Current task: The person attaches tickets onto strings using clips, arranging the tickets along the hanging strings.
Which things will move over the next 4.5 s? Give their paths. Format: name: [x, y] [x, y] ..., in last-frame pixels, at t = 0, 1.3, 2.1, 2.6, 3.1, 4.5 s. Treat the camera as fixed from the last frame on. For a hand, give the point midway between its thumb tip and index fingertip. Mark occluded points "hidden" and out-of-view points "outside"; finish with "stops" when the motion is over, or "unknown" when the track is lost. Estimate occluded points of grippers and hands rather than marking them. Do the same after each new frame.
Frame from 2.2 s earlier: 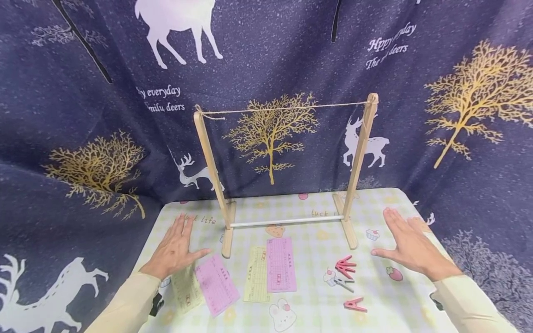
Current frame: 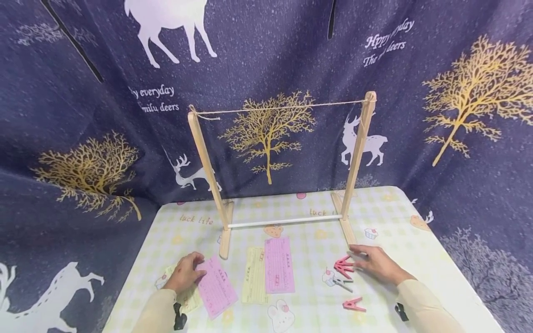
pink paper ticket: [217, 287] [215, 276] [220, 250] [216, 233] [220, 218] [223, 168]
red clothespin: [342, 262] [351, 253] [352, 231] [349, 216] [347, 202] [321, 150]
left hand: [202, 267] [198, 265] [203, 239] [198, 219] [201, 202] [200, 151]
right hand: [350, 257] [354, 252] [355, 231] [353, 215] [350, 200] [323, 146]

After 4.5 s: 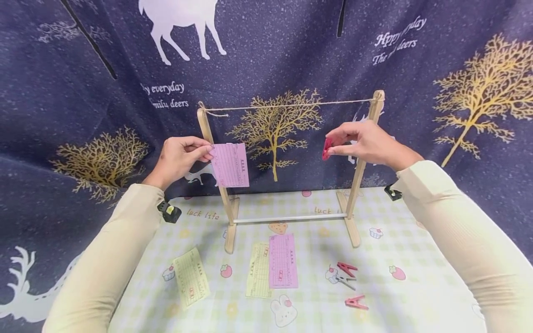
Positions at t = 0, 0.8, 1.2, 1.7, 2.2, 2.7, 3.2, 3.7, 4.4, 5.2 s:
pink paper ticket: [231, 165] [228, 145] [227, 139] stops
red clothespin: [327, 149] [305, 128] [291, 120] [271, 115] [255, 108] [244, 102] [232, 99] [225, 101] [224, 104] [224, 106]
left hand: [209, 148] [204, 125] [205, 118] [206, 113] [204, 111] [203, 110] [205, 111] [207, 111] [206, 112] [202, 116]
right hand: [329, 145] [306, 125] [290, 116] [268, 110] [252, 100] [239, 94] [226, 91] [219, 94] [219, 100] [240, 96]

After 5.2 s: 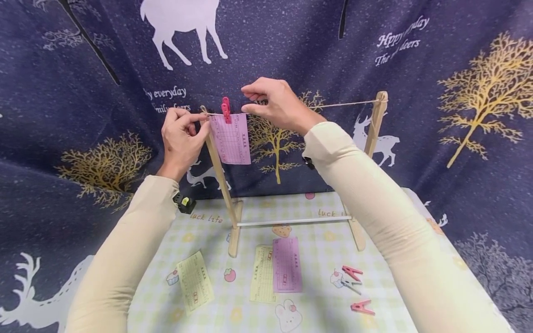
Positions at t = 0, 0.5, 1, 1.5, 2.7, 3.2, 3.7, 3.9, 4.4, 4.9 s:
left hand: [204, 119] [208, 135] [211, 153] [206, 176] [206, 230] [198, 249] [192, 258] [189, 260] [183, 264] [183, 266]
right hand: [241, 100] [286, 112] [316, 142] [338, 169] [366, 225] [368, 244] [368, 257] [366, 262] [358, 270] [353, 271]

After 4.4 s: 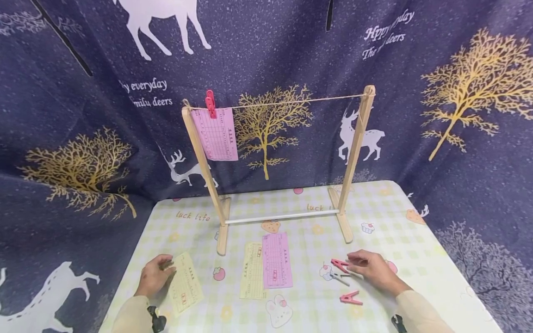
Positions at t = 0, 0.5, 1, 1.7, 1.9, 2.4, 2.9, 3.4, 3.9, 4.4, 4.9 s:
yellow paper ticket: [185, 281] [184, 282] [186, 284] [188, 279] [191, 273] [198, 260] [201, 247] [202, 234] [207, 219] [218, 204] [223, 190]
red clothespin: [341, 265] [342, 264] [342, 261] [343, 261] [344, 253] [344, 244] [349, 231] [349, 216] [350, 201] [349, 190] [341, 179]
left hand: [169, 266] [169, 268] [168, 268] [166, 262] [169, 257] [174, 244] [177, 230] [179, 216] [184, 200] [194, 186] [198, 171]
right hand: [346, 263] [342, 265] [344, 262] [348, 264] [349, 256] [348, 244] [349, 231] [352, 217] [350, 201] [348, 191] [343, 178]

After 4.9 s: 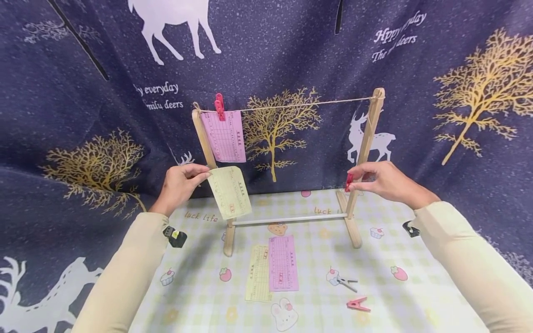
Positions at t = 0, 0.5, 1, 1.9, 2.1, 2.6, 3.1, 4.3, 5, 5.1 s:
yellow paper ticket: [230, 191] [236, 176] [247, 166] [255, 146] [258, 144] [263, 140] [265, 137] stops
red clothespin: [349, 182] [344, 171] [343, 163] [318, 141] [313, 136] [300, 121] [288, 108] [264, 98] [264, 103] [264, 104]
left hand: [207, 172] [211, 155] [223, 142] [235, 121] [238, 118] [244, 114] stops
right hand: [351, 182] [347, 169] [342, 161] [317, 140] [311, 135] [298, 119] [285, 102] [258, 90] [259, 96] [259, 97]

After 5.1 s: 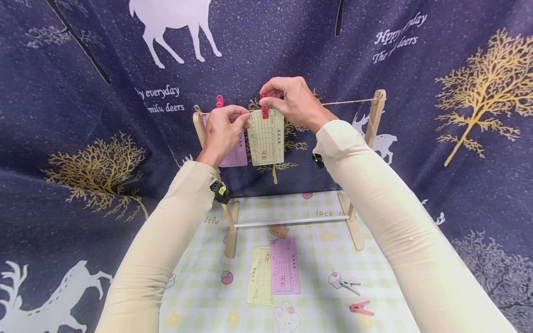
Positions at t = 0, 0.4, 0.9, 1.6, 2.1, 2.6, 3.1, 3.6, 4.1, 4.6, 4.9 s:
left hand: [248, 114] [248, 115] [245, 116] [240, 128] [242, 154] [243, 186] [250, 211] [260, 223] [263, 231] [265, 237] [268, 240]
right hand: [260, 99] [260, 101] [264, 99] [295, 115] [314, 147] [334, 188] [349, 223] [354, 245] [357, 259] [354, 273] [352, 281]

